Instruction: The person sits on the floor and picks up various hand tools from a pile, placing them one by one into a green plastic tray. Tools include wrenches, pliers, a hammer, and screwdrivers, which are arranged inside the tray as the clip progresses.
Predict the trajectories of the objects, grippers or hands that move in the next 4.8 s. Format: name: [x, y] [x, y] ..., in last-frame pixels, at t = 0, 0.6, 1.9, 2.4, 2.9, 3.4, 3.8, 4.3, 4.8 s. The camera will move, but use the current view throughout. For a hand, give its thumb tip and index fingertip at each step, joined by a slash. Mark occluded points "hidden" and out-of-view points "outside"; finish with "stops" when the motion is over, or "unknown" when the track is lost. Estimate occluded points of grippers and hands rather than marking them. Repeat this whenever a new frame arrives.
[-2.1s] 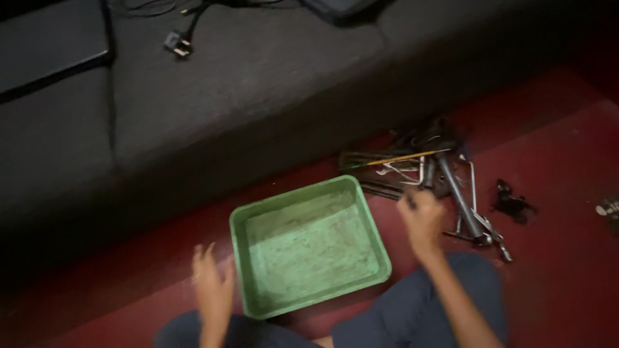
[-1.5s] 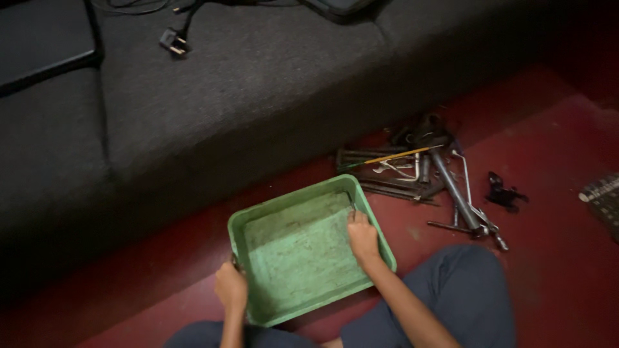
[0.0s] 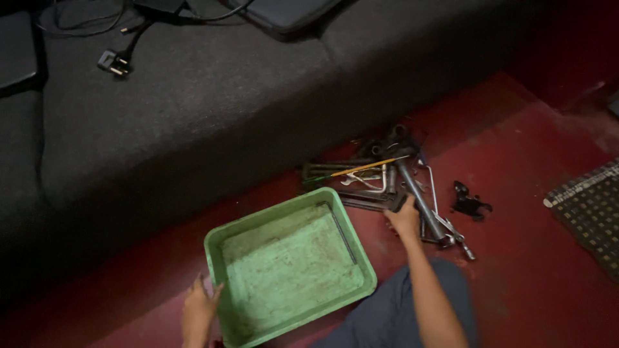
dark L-shaped hex key: [341, 233] [341, 233] [324, 249] [333, 243] [396, 230] [395, 246] stops
thick dark metal rod: [337, 166] [337, 166] [337, 166] [336, 172] [393, 167] [336, 226] [243, 280] [251, 295] [230, 287]
dark T-shaped socket wrench: [329, 174] [329, 174] [329, 174] [335, 181] [384, 174] [349, 215] [384, 204] [373, 218] [373, 218]
left hand: [222, 282]/[199, 270] [264, 268]/[259, 256] [321, 254]/[322, 257] [332, 262]/[336, 262] [389, 250]/[388, 246] [338, 219]/[349, 223] [235, 265]/[254, 269] [252, 279]/[255, 289] [236, 288]/[232, 288]
right hand: [386, 209]/[408, 194] [349, 189]/[349, 175] [329, 179]/[338, 162] [342, 187]/[357, 182] [390, 180]/[397, 185] [351, 222]/[344, 228] [380, 212]/[390, 219] [352, 236]/[357, 231] [349, 246]/[351, 228]

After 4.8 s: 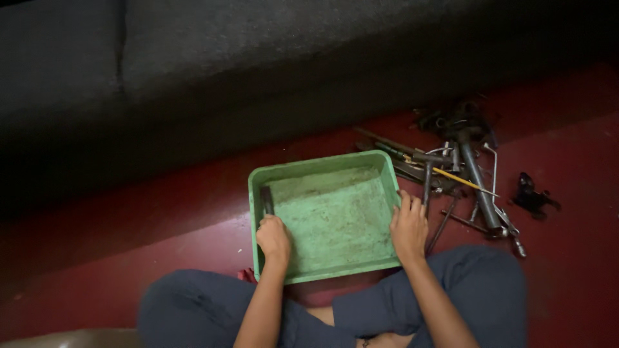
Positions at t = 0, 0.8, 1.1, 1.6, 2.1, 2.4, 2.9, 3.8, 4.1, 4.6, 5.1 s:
thick dark metal rod: [270, 220] [268, 202] [278, 225] stops
dark T-shaped socket wrench: [427, 184] [427, 184] [427, 184] [427, 184] [427, 184] [427, 184] [429, 180] [418, 208] stops
yellow screwdriver with green handle: [449, 175] [449, 175] [449, 175] [449, 175] [449, 175] [449, 175] [449, 175] [433, 169] [428, 174] [503, 190] [492, 193]
adjustable wrench: [414, 173] [414, 173] [414, 173] [414, 173] [414, 173] [414, 173] [414, 173] [414, 173] [408, 167] [462, 176] [454, 175]
small T-handle wrench: [468, 222] [468, 222] [468, 222] [471, 224] [422, 205] [455, 212] [467, 220] stops
left hand: [272, 223]/[269, 223] [273, 218]/[268, 214] [273, 209]/[246, 199] [271, 224]/[241, 193] [263, 223]/[240, 209] [267, 223]/[250, 218] [263, 216]/[249, 215] [256, 228]/[242, 211] stops
right hand: [396, 209]/[402, 192] [416, 198]/[427, 191] [494, 211]/[503, 212] [444, 202]/[454, 208] [440, 179]/[434, 182] [458, 180]/[463, 178] [422, 188]/[442, 190] [428, 185]/[439, 168] [428, 185]/[429, 175] [496, 188]/[501, 192] [422, 185]/[434, 170]

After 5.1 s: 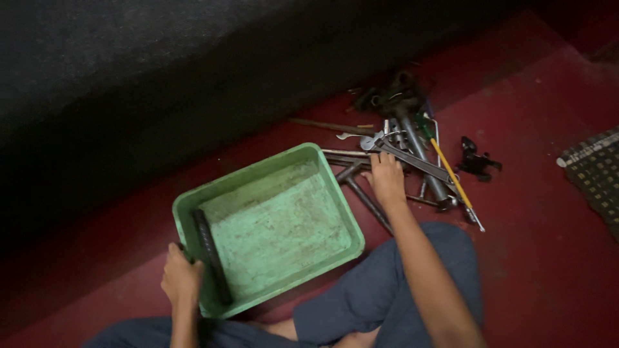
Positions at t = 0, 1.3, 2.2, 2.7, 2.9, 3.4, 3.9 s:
long flat metal file: [348, 162] [347, 150] [364, 122] [189, 261] [109, 288] [189, 285] [188, 286]
thin round metal file: [347, 158] [346, 144] [401, 86] [213, 208] [234, 210] [258, 270] [264, 260]
left hand: [196, 261]/[180, 249] [199, 264]/[182, 255] [247, 236]/[231, 217] [209, 231]/[231, 204] [119, 268]/[146, 245] [189, 251]/[192, 262] [190, 252]/[194, 263]
right hand: [364, 173]/[372, 155] [371, 159]/[376, 155] [419, 141]/[415, 141] [292, 218]/[288, 211] [300, 230]/[301, 219] [298, 272]/[295, 261] [304, 257]/[300, 248]

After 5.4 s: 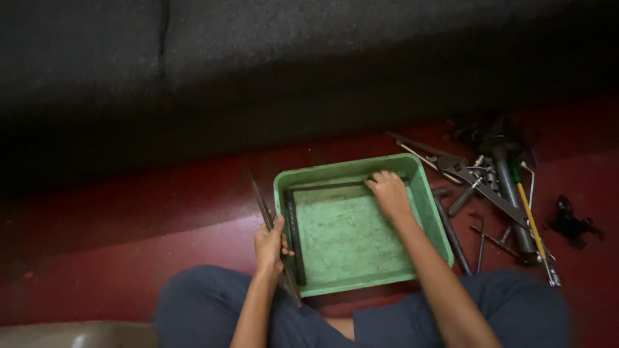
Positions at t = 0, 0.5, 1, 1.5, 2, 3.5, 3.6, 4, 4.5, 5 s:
dark T-shaped socket wrench: [450, 232] [450, 232] [450, 232] [450, 232] [450, 232] [450, 232] [450, 232] [450, 232] [471, 220] [420, 210]
long flat metal file: [275, 237] [279, 235] [279, 234] [281, 234] [342, 231] [348, 183] stops
left hand: [282, 217]/[284, 220] [285, 215]/[287, 224] [285, 215]/[286, 220] [286, 211]/[288, 212] [328, 229]/[321, 223] [316, 248]/[282, 199] [316, 244]/[280, 198] [309, 231]/[273, 193] [296, 219]/[266, 195] [292, 217]/[262, 196]
right hand: [376, 188]/[367, 180] [359, 179]/[361, 155] [357, 178]/[363, 152] [322, 221]/[326, 208] [362, 255]/[365, 242] [354, 185]/[360, 149] [374, 184]/[386, 153] [461, 227]/[477, 225] [454, 213]/[467, 215] [409, 206]/[421, 205]

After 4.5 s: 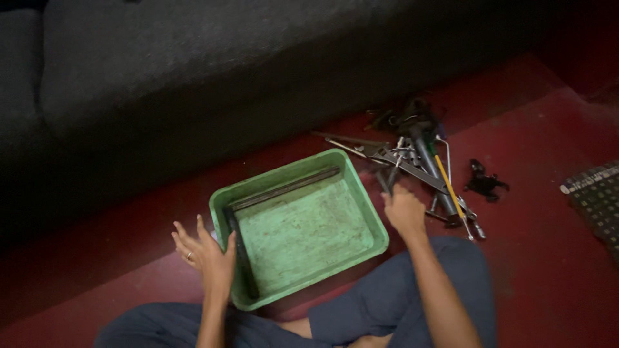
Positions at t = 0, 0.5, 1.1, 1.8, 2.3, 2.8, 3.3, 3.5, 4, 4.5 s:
dark T-shaped socket wrench: [392, 196] [340, 196] [300, 252] [297, 215] [257, 228] [258, 228] [252, 228] [248, 229] [285, 208] [291, 254]
left hand: [235, 234]/[198, 217] [230, 232]/[194, 218] [223, 224]/[193, 214] [292, 250]/[281, 247] [268, 253]/[260, 254] [267, 256]/[263, 254] [263, 257]/[259, 254] [260, 255]/[258, 255] [201, 242]/[192, 252] [211, 242]/[201, 247]
right hand: [385, 194]/[396, 193] [337, 196]/[348, 193] [298, 261]/[299, 247] [292, 221]/[286, 217] [256, 222]/[252, 223] [249, 229]/[255, 216] [249, 231]/[250, 215] [249, 230]/[247, 220] [276, 216]/[275, 207] [286, 261]/[276, 251]

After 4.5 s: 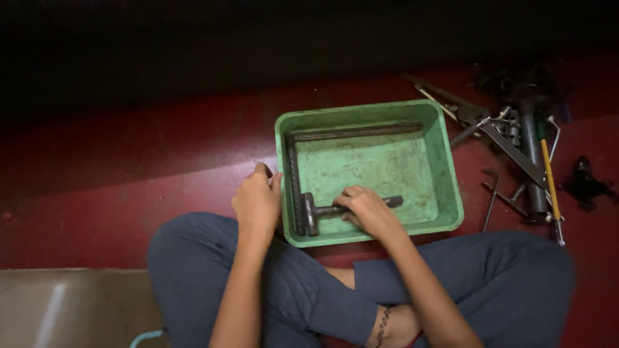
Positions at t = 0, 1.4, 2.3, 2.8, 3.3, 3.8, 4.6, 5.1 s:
adjustable wrench: [510, 148] [530, 157] [471, 174] stops
large grey tubular wrench: [533, 159] [533, 159] [533, 159] [520, 157] [505, 160] [496, 155] stops
silver offset ring spanner: [554, 145] [554, 145] [554, 145] [554, 145] [554, 145] [549, 163] [566, 156] [434, 122]
silver combination spanner: hidden hidden outside outside outside [572, 187] [554, 167] [448, 143]
left hand: [279, 174]/[267, 176] [288, 172]/[277, 162] [290, 171]/[280, 163] [290, 171]/[281, 162] [294, 169]/[283, 160] [295, 171]/[283, 162] [302, 171]/[297, 163] [347, 185]/[353, 176]
right hand: [344, 214]/[336, 202] [532, 191]/[563, 184] [506, 170]/[521, 167] [510, 177]/[532, 175] [485, 178]/[514, 173] [527, 181]/[545, 182] [538, 184]/[558, 187] [458, 172]/[459, 167]

